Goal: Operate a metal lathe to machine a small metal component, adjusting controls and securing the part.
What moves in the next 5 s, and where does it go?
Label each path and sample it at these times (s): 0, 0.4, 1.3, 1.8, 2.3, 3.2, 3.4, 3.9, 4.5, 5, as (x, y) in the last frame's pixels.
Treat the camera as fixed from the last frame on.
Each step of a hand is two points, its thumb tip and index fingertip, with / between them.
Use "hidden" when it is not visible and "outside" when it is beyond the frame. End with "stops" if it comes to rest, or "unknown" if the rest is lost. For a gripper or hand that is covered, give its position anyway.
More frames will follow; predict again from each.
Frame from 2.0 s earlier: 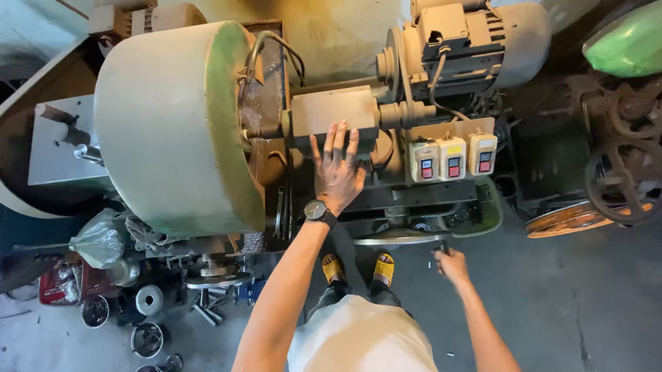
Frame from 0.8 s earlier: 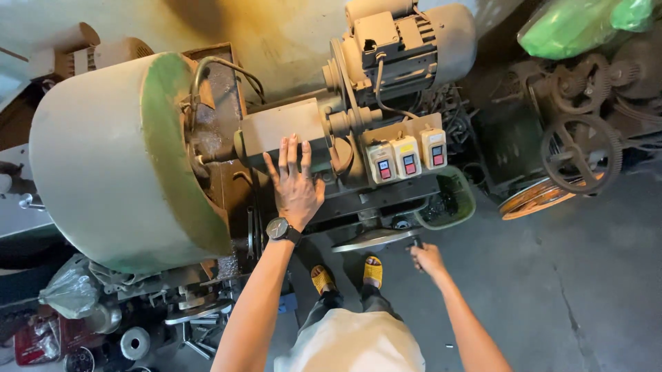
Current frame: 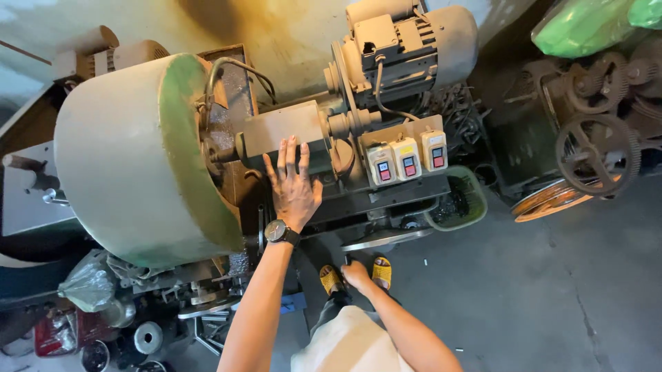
large metal handwheel with black crank handle: (387, 239) (384, 242) (390, 237) (388, 239) (391, 238) (382, 241) (372, 243) (372, 243) (372, 243) (385, 248)
small metal handwheel: (209, 307) (209, 307) (209, 307) (209, 307) (209, 307) (189, 308) (207, 292) (212, 305) (205, 312) (205, 312)
left hand: (318, 182)/(304, 143) (327, 181)/(310, 143) (323, 181)/(310, 142) (331, 181)/(316, 141) (328, 184)/(310, 142) (189, 318)/(190, 324) (188, 298)/(205, 298) (199, 300)/(205, 311) (297, 260)/(293, 242) (331, 185)/(313, 149)
right hand: (342, 266)/(344, 275) (418, 253)/(417, 255) (350, 266)/(351, 271) (427, 248)/(429, 253) (352, 261)/(351, 269) (395, 253)/(398, 249) (291, 296)/(291, 283) (250, 325)/(244, 301) (431, 255)/(439, 244) (422, 253)/(426, 258)

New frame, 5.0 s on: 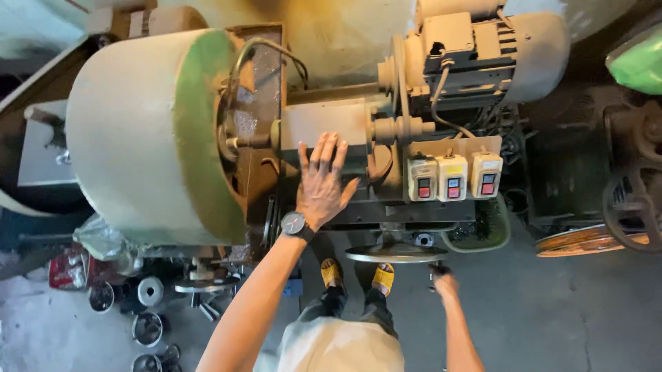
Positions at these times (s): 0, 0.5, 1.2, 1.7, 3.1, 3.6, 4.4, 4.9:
right hand: (430, 264)/(432, 270) (347, 266)/(348, 274) (440, 267)/(441, 272) (350, 269)/(352, 278) (348, 269)/(350, 276) (439, 268)/(439, 275) (352, 270)/(353, 276) (436, 266)/(437, 272)

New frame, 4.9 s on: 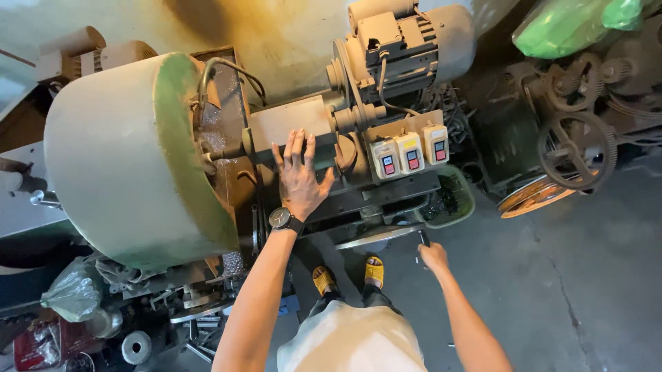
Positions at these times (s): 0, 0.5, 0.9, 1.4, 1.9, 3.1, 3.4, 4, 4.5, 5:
right hand: (418, 246)/(420, 252) (357, 266)/(360, 273) (367, 267)/(369, 271) (422, 248)/(428, 250) (340, 272)/(344, 278) (344, 271)/(347, 276) (356, 271)/(360, 277) (425, 253)/(430, 256) (345, 271)/(348, 280) (425, 249)/(427, 256)

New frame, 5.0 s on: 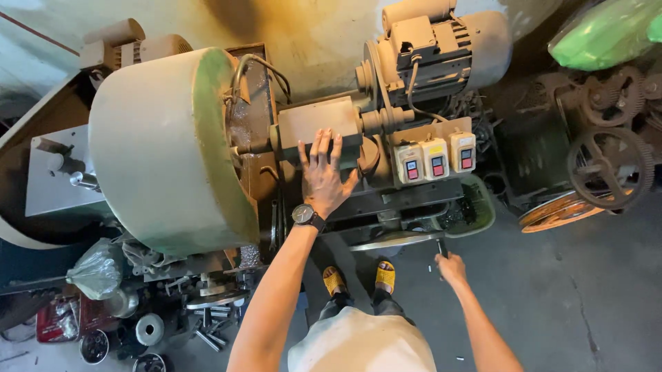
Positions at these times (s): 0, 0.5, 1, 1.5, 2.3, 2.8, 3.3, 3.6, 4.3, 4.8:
right hand: (435, 256)/(436, 263) (377, 268)/(376, 274) (391, 270)/(395, 275) (436, 256)/(440, 262) (404, 268)/(405, 271) (432, 257)/(436, 263) (352, 271)/(356, 278) (404, 266)/(405, 270) (384, 267)/(385, 274) (388, 266)/(392, 274)

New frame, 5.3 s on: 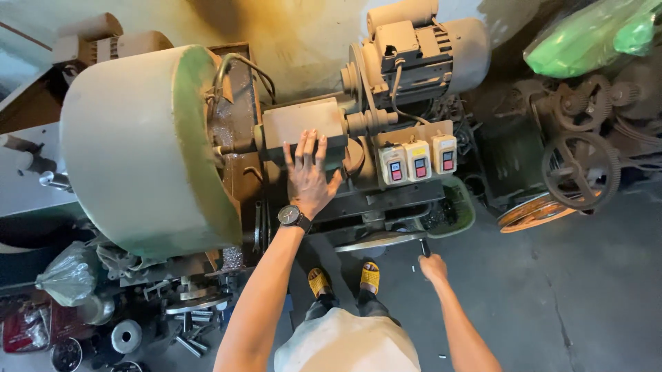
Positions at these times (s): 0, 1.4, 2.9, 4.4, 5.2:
right hand: (420, 256)/(425, 261) (409, 263)/(411, 269) (357, 272)/(358, 276) (342, 276)/(344, 283) (421, 263)/(428, 267)

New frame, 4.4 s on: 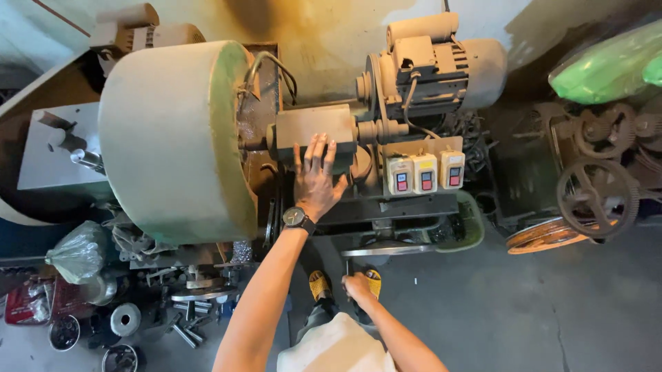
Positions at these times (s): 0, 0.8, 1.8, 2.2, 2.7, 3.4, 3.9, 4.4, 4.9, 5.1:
right hand: (344, 278)/(346, 285) (425, 269)/(431, 274) (427, 267)/(428, 274) (395, 277)/(396, 283) (360, 279)/(364, 288) (419, 272)/(421, 280) (346, 277)/(349, 284) (426, 265)/(428, 272) (368, 278)/(369, 286) (343, 278)/(347, 286)

